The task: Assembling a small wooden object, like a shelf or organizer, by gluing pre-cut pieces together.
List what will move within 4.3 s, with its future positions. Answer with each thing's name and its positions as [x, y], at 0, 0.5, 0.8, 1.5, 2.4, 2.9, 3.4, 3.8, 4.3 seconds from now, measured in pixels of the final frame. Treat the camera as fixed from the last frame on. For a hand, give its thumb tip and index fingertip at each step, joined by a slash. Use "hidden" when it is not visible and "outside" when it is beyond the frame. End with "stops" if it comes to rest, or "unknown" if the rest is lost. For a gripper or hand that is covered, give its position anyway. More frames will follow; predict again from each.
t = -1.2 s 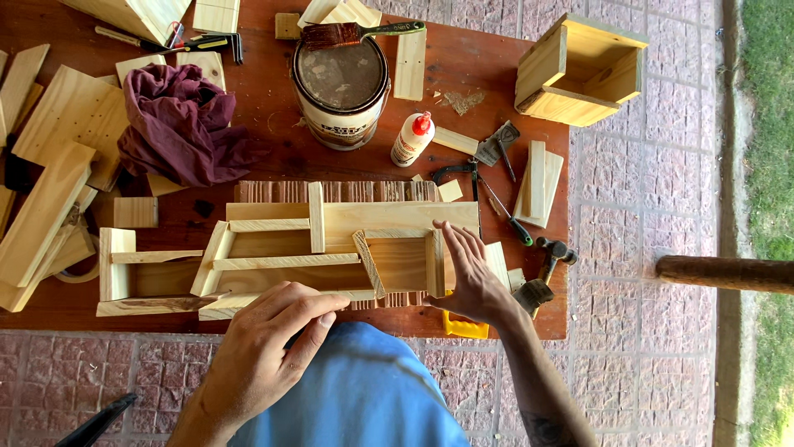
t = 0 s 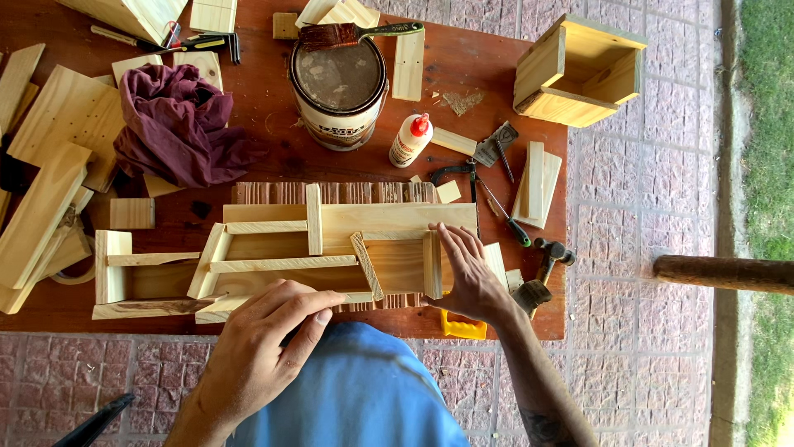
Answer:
long pine wood plank: [41, 220] [41, 220] [41, 220] [41, 220] [42, 214] [4, 219] [13, 210] outside outside
purple cloth rag: [179, 127] [179, 127] [179, 127] [179, 127] [179, 127] [179, 127] [179, 127] [179, 127] [147, 113]
left hand: [325, 314]/[346, 298] [317, 314]/[333, 301] [263, 303]/[271, 293] [108, 303]/[119, 294] [84, 255]/[24, 219] [27, 247]/[20, 223] [48, 251]/[6, 212] [149, 196]/[126, 160] [112, 123]/[122, 105]
right hand: [418, 304]/[441, 225] [450, 303]/[460, 228] [506, 255]/[504, 240] [436, 244]/[438, 251] [349, 254]/[354, 258] [329, 265]/[327, 270] [331, 281]/[336, 281] [352, 325]/[352, 328] [450, 371]/[446, 368]

